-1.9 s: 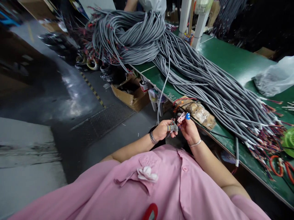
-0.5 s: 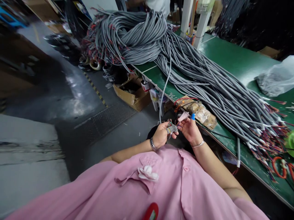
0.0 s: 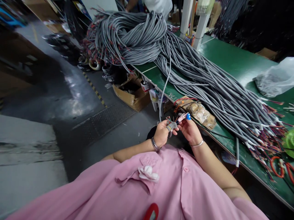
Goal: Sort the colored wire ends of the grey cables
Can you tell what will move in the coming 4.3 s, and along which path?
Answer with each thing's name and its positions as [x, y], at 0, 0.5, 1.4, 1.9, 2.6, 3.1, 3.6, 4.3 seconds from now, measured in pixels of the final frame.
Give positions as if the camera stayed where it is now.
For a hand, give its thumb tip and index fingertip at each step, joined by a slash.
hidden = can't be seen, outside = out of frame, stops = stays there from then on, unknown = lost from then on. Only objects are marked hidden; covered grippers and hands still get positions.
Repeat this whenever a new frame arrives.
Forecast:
single grey cable: [164, 89] [164, 89] [163, 89] [164, 89] [164, 88] [166, 81] stops
left hand: [176, 124]/[175, 126] [175, 125]/[174, 128] [176, 125]/[174, 124] [175, 126]/[174, 126] [173, 127]/[173, 129] [178, 133]/[176, 125] [182, 124]/[186, 117] [193, 94]/[197, 85]
right hand: [187, 115]/[183, 118] [190, 115]/[182, 119] [188, 114]/[182, 117] [190, 115]/[182, 119] [191, 121]/[184, 123] [192, 128]/[187, 127] [209, 156]/[203, 153] unknown

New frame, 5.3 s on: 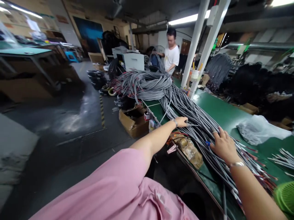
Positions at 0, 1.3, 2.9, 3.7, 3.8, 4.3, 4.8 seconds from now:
small bunch of grey cables: hidden hidden hidden [181, 130] [182, 129] [181, 86] hidden
left hand: [190, 126]/[186, 124] [195, 135]/[190, 135] [174, 130]/[179, 128] [176, 130]/[180, 128] [177, 129]/[182, 127] [183, 93]/[180, 92] unknown
right hand: [211, 142]/[213, 132] [217, 128]/[218, 124] [200, 200]/[196, 188] [196, 168]/[194, 164] [197, 168]/[194, 163] [199, 166]/[197, 160] [197, 167]/[197, 160]

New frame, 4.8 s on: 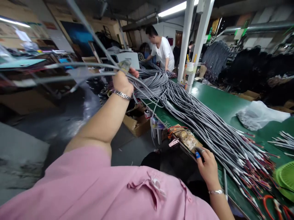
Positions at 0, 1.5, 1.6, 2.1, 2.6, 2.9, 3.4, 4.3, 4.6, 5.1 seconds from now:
small bunch of grey cables: hidden [148, 134] [148, 134] [154, 137] [149, 140] [152, 138] [151, 138] [150, 134] [151, 136] [151, 133]
right hand: [198, 155]/[197, 150] [160, 165]/[156, 160] [162, 169]/[159, 166] [162, 179]/[160, 176] [179, 168]/[175, 159] [180, 167]/[173, 171] [152, 176]/[154, 175] [159, 160]/[161, 158] [160, 159]/[162, 158] [165, 164]/[163, 160]

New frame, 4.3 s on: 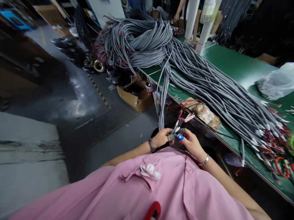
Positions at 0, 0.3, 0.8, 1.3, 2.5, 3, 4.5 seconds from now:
small bunch of grey cables: [163, 110] [164, 112] [164, 109] [159, 117] [151, 110] [149, 114] [154, 113]
left hand: [178, 138]/[176, 138] [180, 142]/[178, 138] [164, 127]/[165, 126] [128, 115]/[131, 117] [139, 148]/[144, 145] [118, 138]/[127, 129] [147, 154]/[150, 147]
right hand: [178, 137]/[178, 134] [178, 135]/[179, 134] [184, 140]/[181, 136] [186, 138]/[182, 135] unknown

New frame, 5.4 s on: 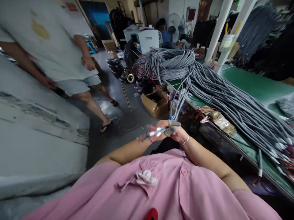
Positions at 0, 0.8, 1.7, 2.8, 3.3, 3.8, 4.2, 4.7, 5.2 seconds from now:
small bunch of grey cables: [176, 110] [184, 112] [185, 110] [185, 108] [186, 109] [187, 108] stops
left hand: [175, 129]/[178, 126] [197, 145]/[197, 142] [180, 121]/[182, 127] [198, 133]/[195, 135] [199, 129]/[195, 133] [202, 131]/[196, 132] [196, 127]/[193, 130] [200, 132]/[195, 135] [198, 129]/[194, 132]
right hand: [167, 121]/[167, 126] [201, 138]/[200, 138] [205, 136]/[202, 132] [200, 130]/[201, 133] [200, 129]/[201, 131] [200, 128]/[201, 130] [200, 129]/[201, 132] [200, 126]/[200, 130] [204, 126]/[200, 130]

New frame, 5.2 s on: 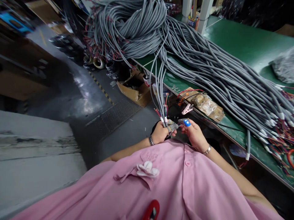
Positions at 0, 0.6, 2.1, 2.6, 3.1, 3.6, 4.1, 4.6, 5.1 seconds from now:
small bunch of grey cables: [160, 98] [160, 91] [161, 90] [160, 90] [160, 90] [160, 90] [160, 90] [160, 90] [160, 95]
left hand: [178, 126]/[176, 129] [180, 122]/[179, 124] [182, 121]/[180, 124] [181, 121]/[180, 123] [181, 120]/[179, 123] [179, 120]/[178, 122] [180, 119]/[178, 122] [181, 119]/[178, 122] [180, 126]/[177, 128]
right hand: [185, 121]/[182, 125] [192, 110]/[187, 114] [194, 107]/[187, 109] [195, 105]/[186, 110] [196, 105]/[187, 110] [194, 107]/[187, 110] [193, 104]/[187, 108] [194, 105]/[188, 109] [186, 120]/[182, 123]

